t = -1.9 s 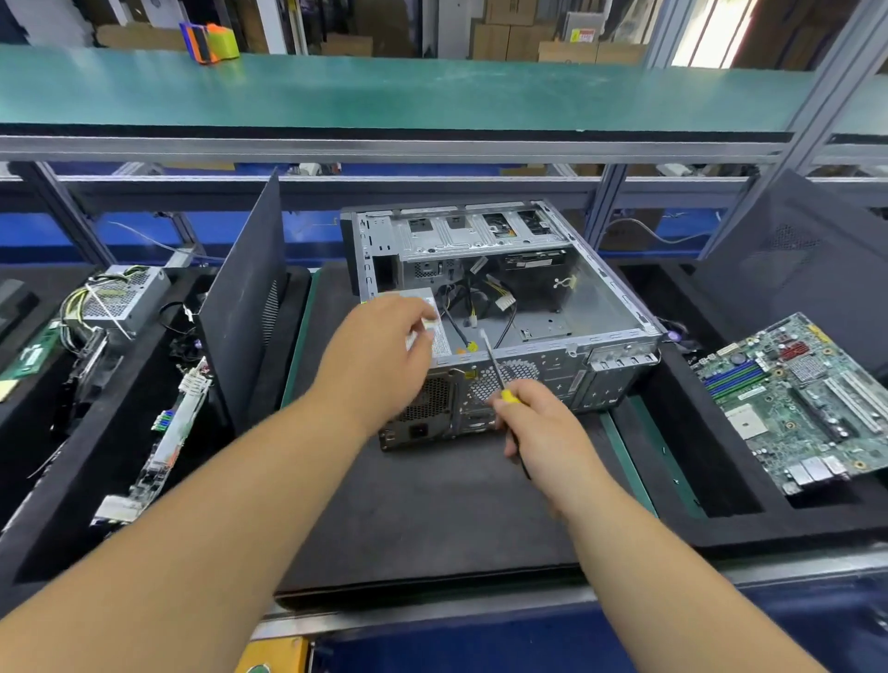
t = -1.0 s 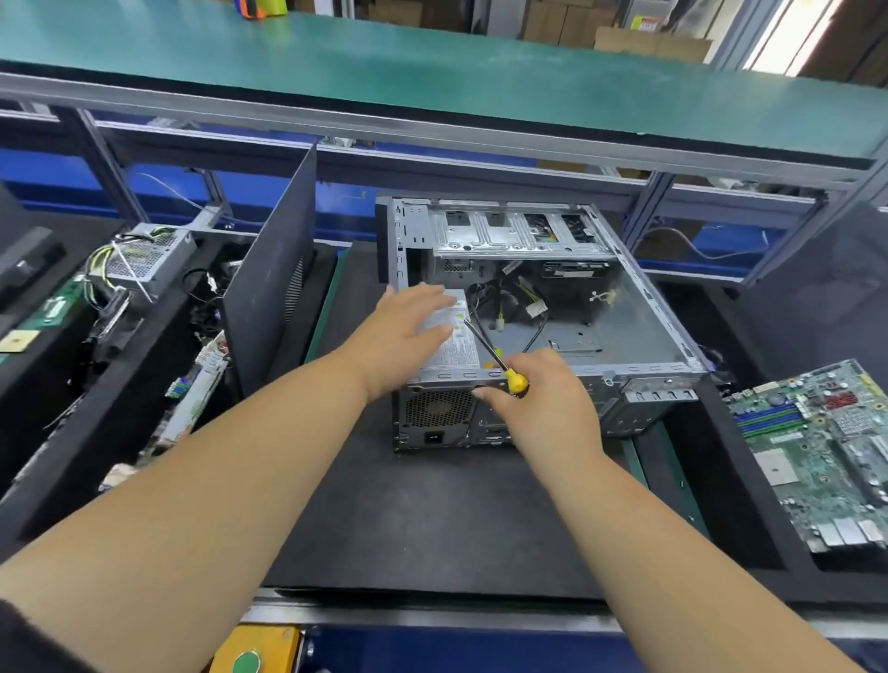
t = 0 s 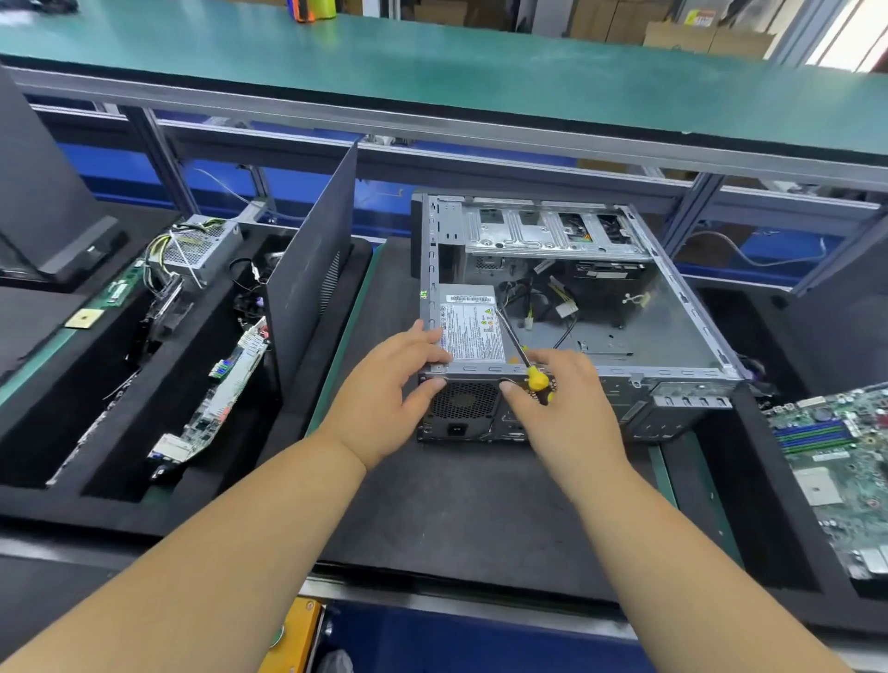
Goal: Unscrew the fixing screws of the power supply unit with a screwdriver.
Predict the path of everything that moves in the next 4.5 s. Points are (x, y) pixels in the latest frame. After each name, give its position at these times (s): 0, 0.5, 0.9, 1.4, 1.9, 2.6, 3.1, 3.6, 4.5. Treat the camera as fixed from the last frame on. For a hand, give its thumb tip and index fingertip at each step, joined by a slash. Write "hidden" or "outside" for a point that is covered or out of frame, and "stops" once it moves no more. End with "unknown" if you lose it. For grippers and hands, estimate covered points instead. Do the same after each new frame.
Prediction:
yellow and black screwdriver: (537, 377) (470, 436) (450, 458) (456, 456) (455, 452) (456, 449) (449, 453) (445, 454) (441, 458)
left hand: (436, 380)/(447, 358) (422, 407)/(435, 415) (445, 394)/(450, 391) (445, 394)/(450, 389) (445, 393)/(452, 389) (443, 392)/(452, 389) (456, 393)/(453, 407) (448, 389)/(453, 400) (447, 397)/(455, 406)
right hand: (507, 380)/(524, 351) (453, 443)/(449, 441) (437, 459)/(430, 467) (442, 451)/(432, 461) (441, 448)/(433, 457) (437, 452)/(437, 449) (411, 450)/(416, 451) (437, 447)/(419, 467) (434, 450)/(412, 474)

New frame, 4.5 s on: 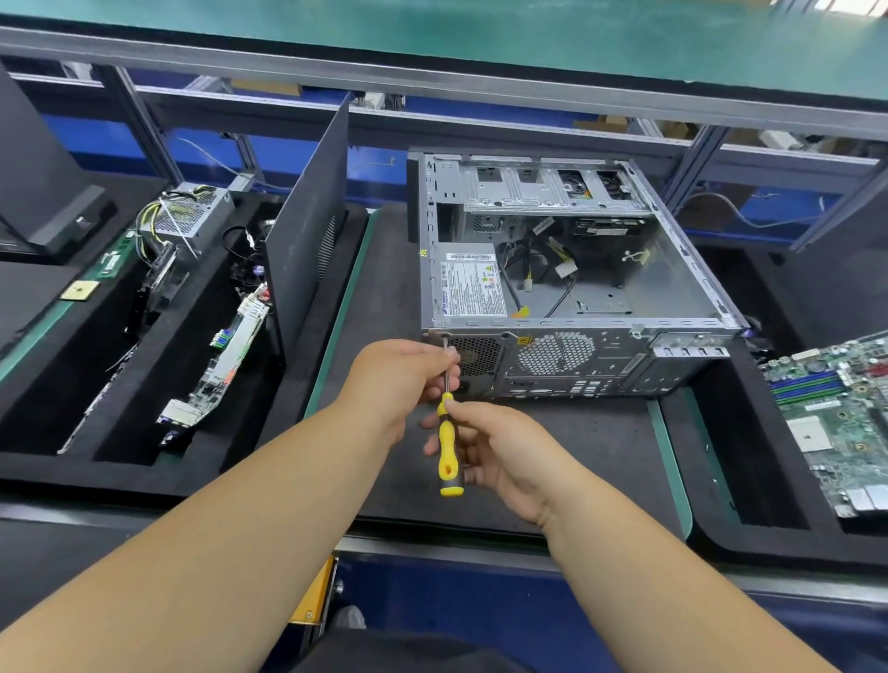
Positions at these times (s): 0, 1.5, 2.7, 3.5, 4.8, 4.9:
yellow and black screwdriver: (447, 409) (444, 407) (512, 417) (567, 458) stops
open metal computer case: (558, 268) (558, 268) (591, 279) (583, 304) stops
left hand: (450, 353)/(458, 361) (445, 348)/(463, 360) (442, 365)/(464, 316) (509, 389)/(537, 349) (519, 389)/(537, 352) (525, 386)/(537, 354)
right hand: (440, 402)/(419, 425) (425, 423)/(437, 432) (523, 412)/(493, 431) (583, 453)/(563, 482) (558, 469)/(564, 473) (558, 468)/(568, 472)

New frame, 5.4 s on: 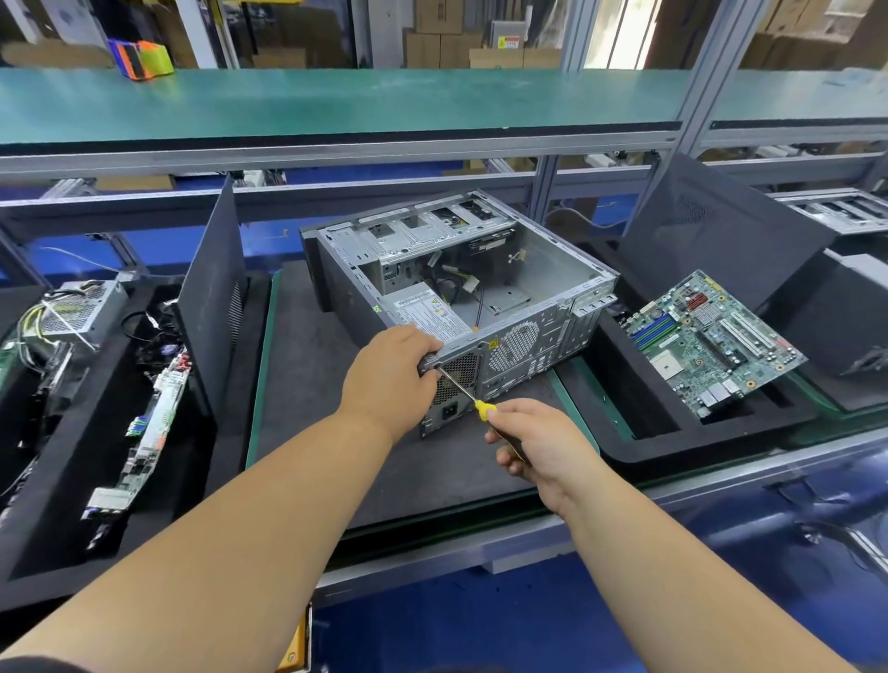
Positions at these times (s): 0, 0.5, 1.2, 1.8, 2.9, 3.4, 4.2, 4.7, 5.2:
left hand: (435, 368)/(438, 343) (435, 368)/(437, 342) (435, 368)/(437, 342) (436, 368)/(438, 342) (436, 367)/(438, 343) (437, 367)/(438, 344) (454, 378)/(460, 383) (459, 379)/(469, 378) (419, 381)/(460, 376)
right hand: (488, 413)/(483, 418) (490, 411)/(483, 425) (488, 404)/(488, 414) (493, 403)/(489, 421) (482, 409)/(491, 409) (488, 413)/(492, 413) (490, 412)/(490, 400) (506, 401)/(494, 411) (487, 422)/(495, 404)

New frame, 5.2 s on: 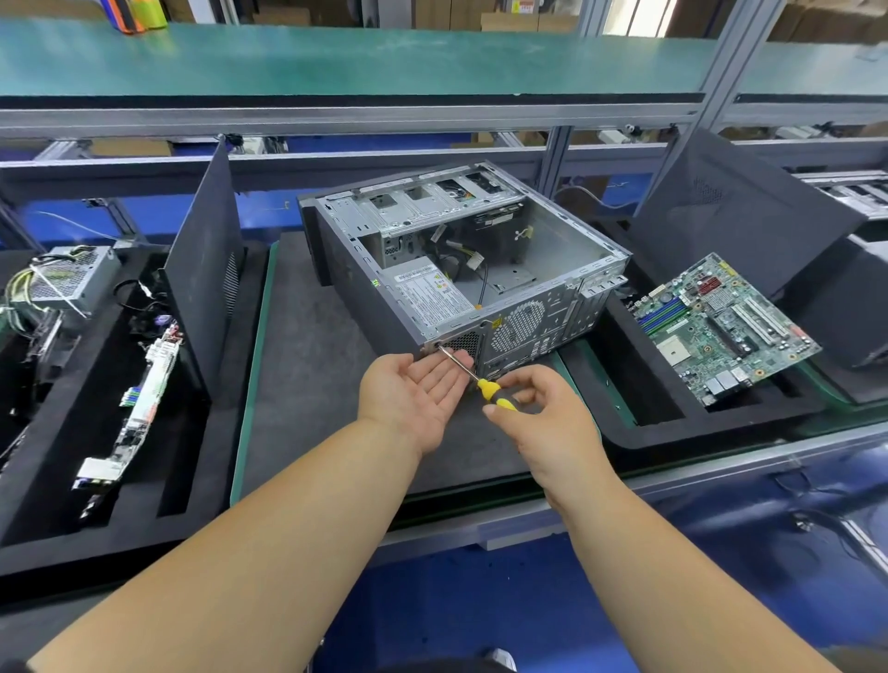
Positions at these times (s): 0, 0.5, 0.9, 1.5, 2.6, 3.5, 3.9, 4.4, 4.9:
yellow and black screwdriver: (487, 389) (489, 385) (488, 382) (490, 381) (484, 388) (526, 384) (617, 314) (655, 316) (652, 322)
small silver screw: (440, 347) (439, 346) (437, 346) (438, 345) (440, 348) (470, 333) (582, 323) hidden hidden
left hand: (418, 359)/(460, 356) (413, 349)/(459, 355) (411, 345)/(458, 355) (435, 359)/(457, 351) (441, 352)/(454, 345) (462, 334)/(474, 332) (584, 331)/(599, 336) (599, 332)/(608, 329) (567, 282)/(591, 266)
right hand: (488, 404)/(497, 386) (495, 385)/(498, 383) (499, 375)/(501, 385) (487, 393)/(498, 376) (494, 410)/(486, 388) (534, 398)/(524, 381) (583, 326)/(581, 318) (628, 320)/(632, 327) (631, 329)/(629, 332)

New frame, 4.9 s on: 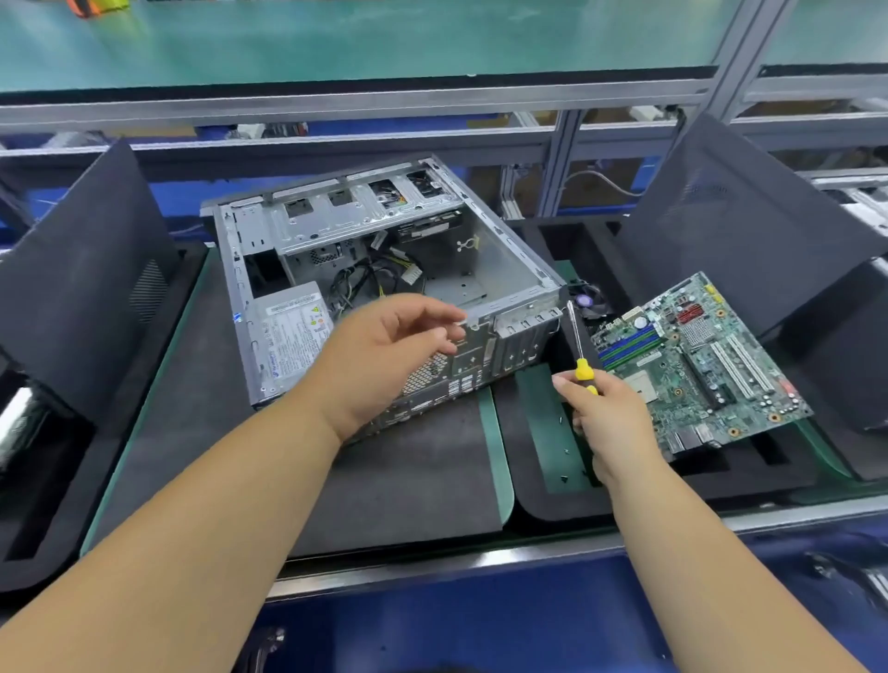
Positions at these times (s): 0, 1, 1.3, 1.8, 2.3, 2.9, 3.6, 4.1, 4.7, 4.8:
yellow and black screwdriver: (584, 370) (387, 444) (380, 442) (380, 441) (376, 440) (380, 440) (381, 437) stops
left hand: (436, 336)/(462, 318) (333, 381)/(351, 342) (333, 379)/(352, 341) (343, 376)/(355, 345) (342, 373)/(355, 347) (342, 375)/(354, 346) (365, 395)/(364, 328) (361, 374)/(370, 332) stops
right hand: (558, 377)/(555, 381) (378, 448)/(375, 454) (373, 445)/(369, 446) (374, 441)/(366, 439) (370, 440)/(362, 436) (365, 437)/(379, 439) (372, 430)/(376, 449) (373, 436)/(383, 446) stops

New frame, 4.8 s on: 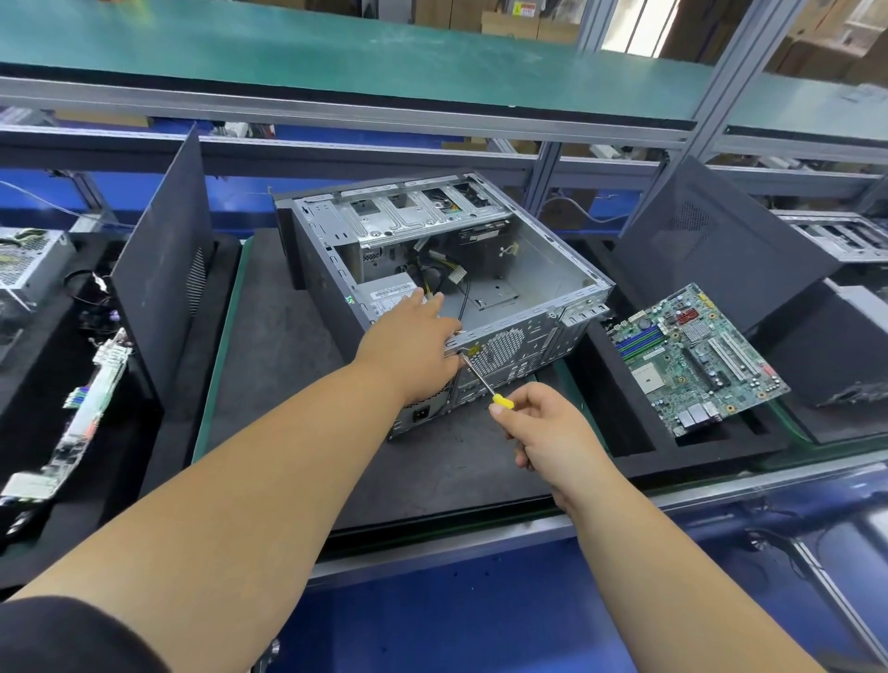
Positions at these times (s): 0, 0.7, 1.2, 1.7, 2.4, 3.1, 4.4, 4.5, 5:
left hand: (462, 352)/(459, 319) (462, 354)/(460, 320) (455, 348)/(476, 298) (470, 371)/(472, 380) (465, 373)/(486, 370) (438, 365)/(480, 361) stops
right hand: (492, 402)/(501, 414) (494, 403)/(505, 418) (504, 404)/(491, 422) (485, 406)/(489, 418) (489, 410)/(486, 423) (483, 414)/(487, 419) (488, 400)/(483, 417) (497, 403)/(473, 423) (480, 412)/(493, 412)

